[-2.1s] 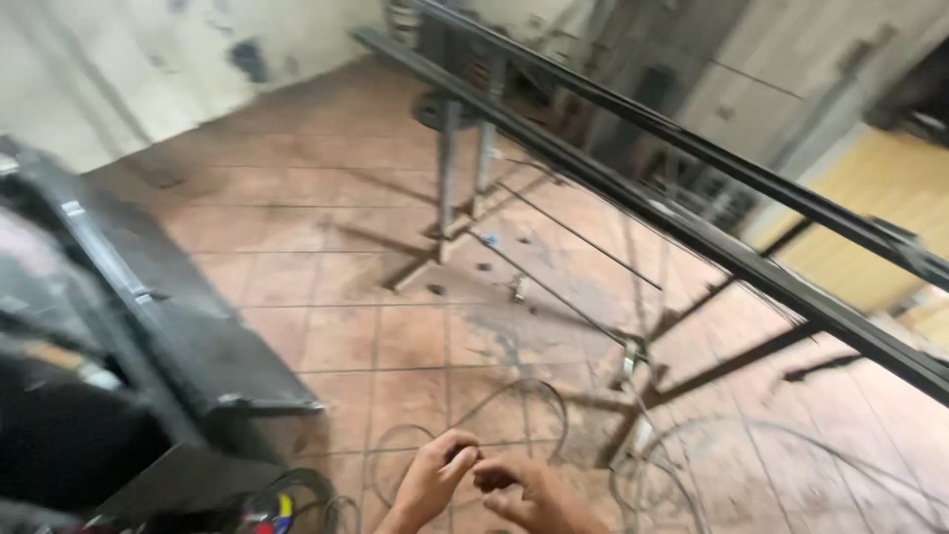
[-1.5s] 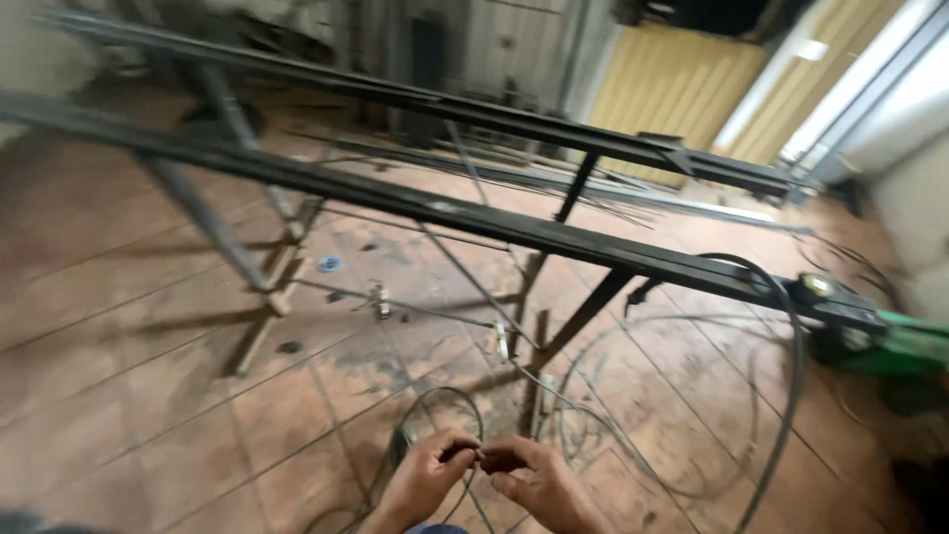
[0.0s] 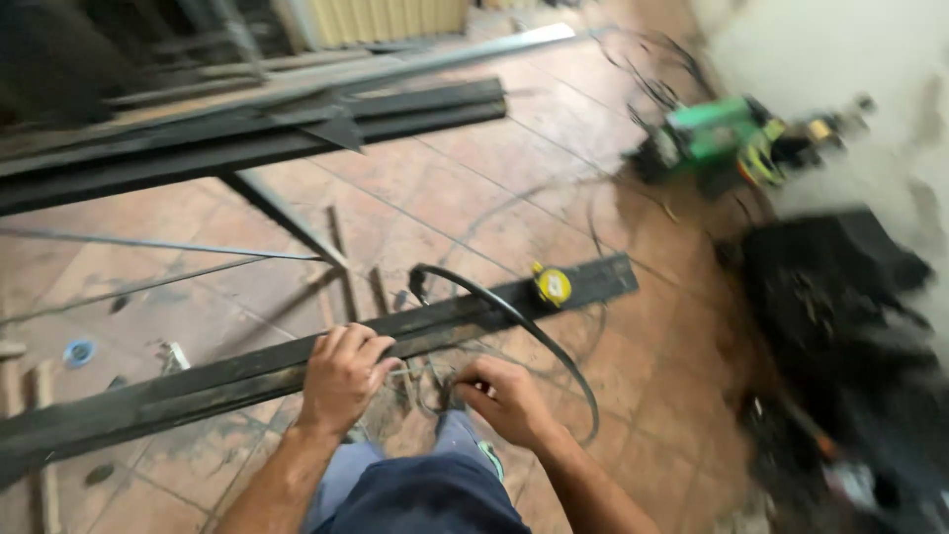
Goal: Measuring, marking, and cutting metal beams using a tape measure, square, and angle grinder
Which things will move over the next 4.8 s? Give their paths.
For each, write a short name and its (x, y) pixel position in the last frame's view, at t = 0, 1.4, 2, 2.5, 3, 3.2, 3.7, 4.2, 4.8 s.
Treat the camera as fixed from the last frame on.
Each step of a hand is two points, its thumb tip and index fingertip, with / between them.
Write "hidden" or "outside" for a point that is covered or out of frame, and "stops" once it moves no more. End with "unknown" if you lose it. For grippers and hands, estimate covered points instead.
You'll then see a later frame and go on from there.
triangular metal square: (335, 128) (341, 128) (366, 56) (356, 251) (511, 392) (516, 398) (481, 381) (499, 367) (430, 288)
long pointed metal scribe: hidden (440, 78) (437, 90) (485, 192) (564, 414) (574, 411) (551, 393) (560, 371) (470, 308)
shorter dark steel tube: (193, 403) (60, 241) (60, 241) (60, 241) (135, 427) (161, 434) (215, 416) (156, 417) outside
left hand: (399, 364)/(392, 344) (320, 92)/(316, 88) (352, 19)/(350, 9) (375, 266)/(382, 232) (408, 367)/(401, 330) (407, 362)/(412, 349) (415, 365)/(420, 349) (408, 360)/(410, 347) (277, 390)/(238, 382)
right hand: (458, 387)/(457, 389) (452, 167)/(450, 160) (453, 105)/(453, 98) (482, 230)/(481, 235) (546, 408)/(546, 421) (553, 414)/(558, 423) (518, 387)/(536, 394) (534, 378)/(555, 387) (455, 315)/(459, 312)

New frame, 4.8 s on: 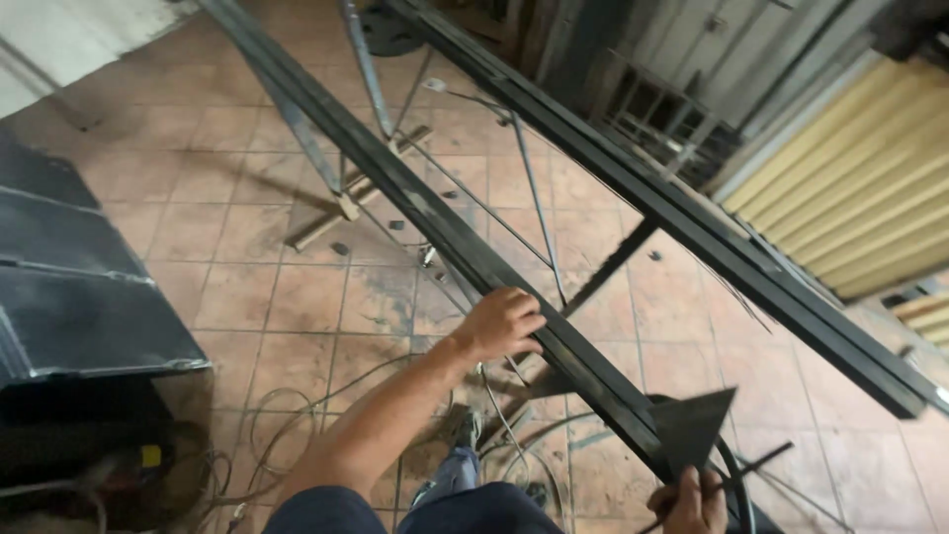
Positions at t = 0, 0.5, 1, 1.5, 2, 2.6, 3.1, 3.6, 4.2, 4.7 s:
triangular metal square: (691, 427) (687, 428) (683, 429) (681, 433) outside (671, 422) (686, 457) (678, 446) (694, 449) (706, 454)
long pointed metal scribe: (727, 482) (722, 479) (718, 476) (644, 527) outside outside outside outside outside outside
shorter dark steel tube: (408, 200) (398, 195) (407, 202) (416, 195) (520, 297) (588, 340) (591, 345) (588, 349) (617, 360) (634, 364)
left hand: (541, 349)/(538, 321) (535, 353)/(526, 324) (533, 351)/(531, 324) (536, 350)/(534, 323) (606, 432)/(620, 419) (665, 463)/(656, 419) (676, 492)/(677, 472) (661, 475)/(661, 461) (688, 486)/(677, 472) (703, 491)/(690, 476)

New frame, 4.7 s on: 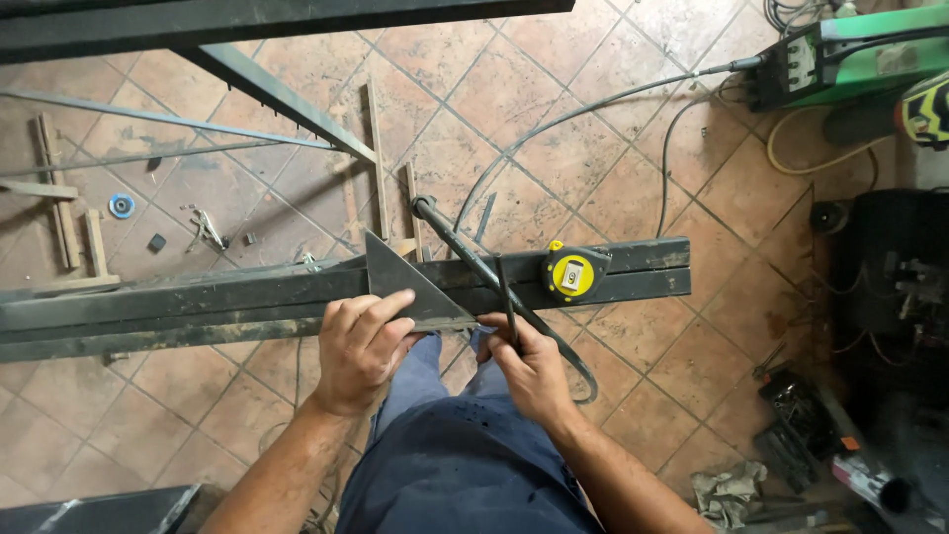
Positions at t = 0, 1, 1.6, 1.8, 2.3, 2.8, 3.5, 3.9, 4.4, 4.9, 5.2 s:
triangular metal square: (405, 288) (407, 284) (407, 285) (411, 285) (409, 284) (408, 285) (408, 289) (434, 442) (482, 382) (412, 330) (386, 324)
long pointed metal scribe: (510, 319) (665, 378) (668, 370) (673, 371) (675, 360) (682, 357) (726, 421) (594, 405) (513, 382) (445, 349) (420, 346)
shorter dark steel tube: (208, 329) (215, 318) (202, 320) (203, 320) (207, 319) (211, 318) (217, 331) (174, 376) (142, 348) (106, 353) (90, 364)
left hand: (424, 329)/(411, 321) (428, 324)/(412, 317) (431, 324)/(411, 319) (432, 325)/(413, 319) (434, 326)/(413, 319) (432, 327)/(413, 318) (422, 326)/(415, 320) (431, 470)/(414, 434) (346, 334)/(345, 309) (342, 336)/(346, 317) (334, 315)/(366, 287)
right hand: (492, 337)/(478, 319) (609, 340)/(606, 381) (589, 340)/(597, 370) (613, 356)/(624, 384) (596, 332)/(600, 365) (599, 331)/(607, 359) (652, 385)/(648, 424) (563, 435)/(556, 398) (486, 397)/(496, 404) (425, 332)/(422, 345) (396, 323)/(390, 336)

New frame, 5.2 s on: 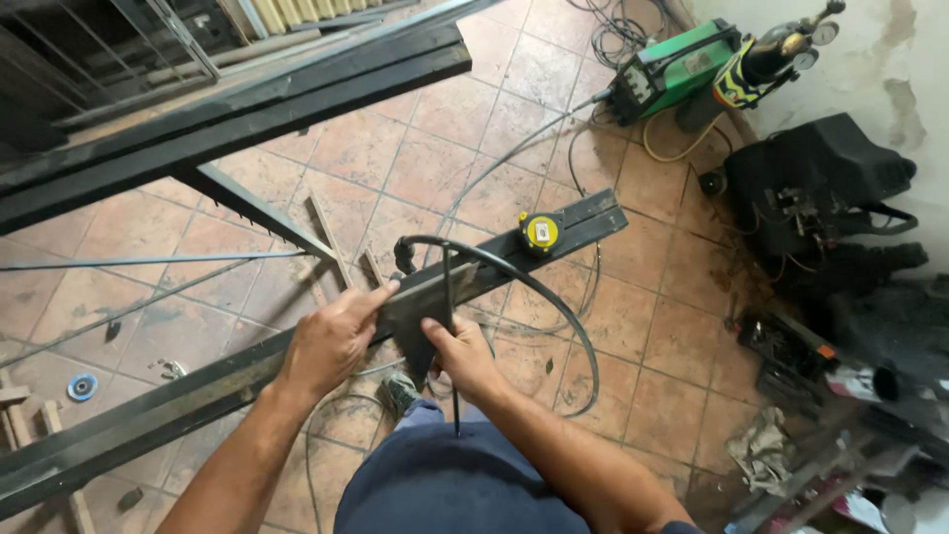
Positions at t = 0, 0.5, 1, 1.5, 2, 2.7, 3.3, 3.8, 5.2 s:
triangular metal square: (420, 317) (413, 302) (407, 311) (340, 316) (342, 320) (360, 317) (365, 308) stops
long pointed metal scribe: (451, 334) (456, 332) (485, 255) (463, 243) (574, 258) (480, 363) (406, 360) (408, 366) (416, 370)
shorter dark steel tube: (193, 408) (192, 398) (180, 399) (98, 418) (103, 416) (220, 363) (256, 345) stops
left hand: (380, 314)/(399, 283) (391, 291)/(383, 289) (384, 302)/(372, 302) (317, 309)/(300, 306) (325, 304)/(309, 308) (376, 281)/(374, 281) (381, 274)/(382, 277) stops
right hand: (425, 321)/(423, 335) (442, 316)/(439, 320) (459, 246)/(459, 258) (438, 254)/(439, 249) (553, 247)/(508, 263) (442, 306)/(433, 298) (397, 313)/(398, 294) stops

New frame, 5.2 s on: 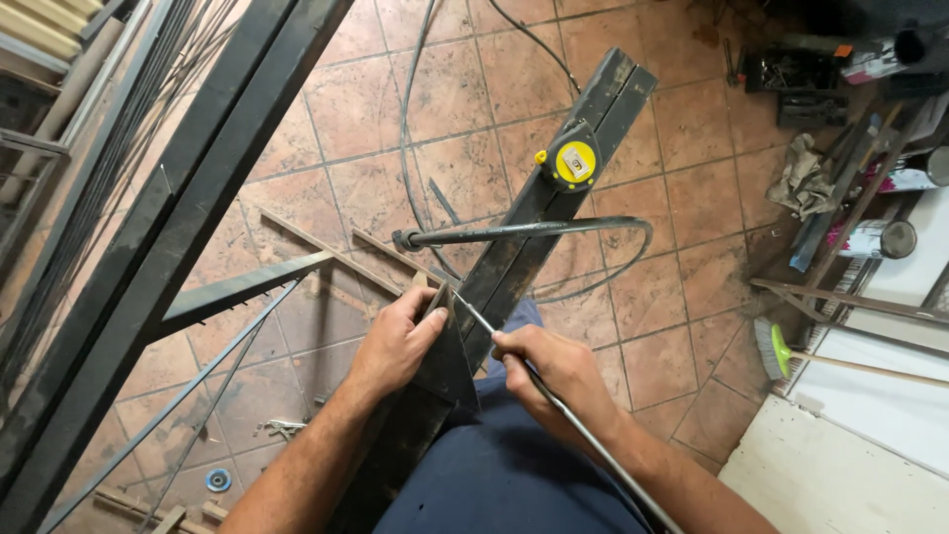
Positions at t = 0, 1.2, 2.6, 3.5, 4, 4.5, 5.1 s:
triangular metal square: (449, 356) (428, 350) (611, 274) (240, 159) (237, 114) (242, 118) (211, 143)
long pointed metal scribe: (569, 415) (639, 401) (639, 259) (290, 21) (261, 9) (262, 3) (239, 25)
shorter dark steel tube: (389, 457) (384, 469) outside (351, 507) stops
left hand: (442, 312)/(447, 306) (405, 313)/(411, 294) (444, 394)/(429, 390) (199, 152)/(181, 145) (213, 103)/(201, 99) (219, 90)/(203, 82) (423, 19)/outside
right hand: (509, 357)/(496, 343) (571, 346)/(541, 338) (634, 268)/(635, 279) (345, 4)/(318, 1) (278, 32)/(263, 30) (285, 39)/(260, 21) (346, 129)/(321, 124)

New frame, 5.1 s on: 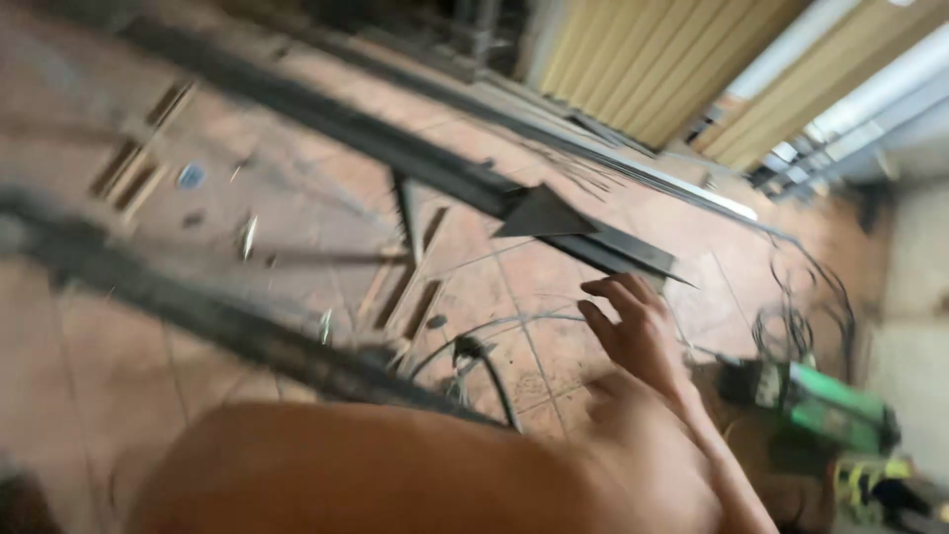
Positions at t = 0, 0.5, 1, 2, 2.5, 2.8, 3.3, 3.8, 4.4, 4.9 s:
shorter dark steel tube: (208, 319) (208, 319) (208, 319) (208, 319) (208, 319) (208, 319) (208, 319) (208, 319) (251, 287) (354, 350)
right hand: (576, 311)/(577, 295) outside outside outside outside outside outside outside outside outside

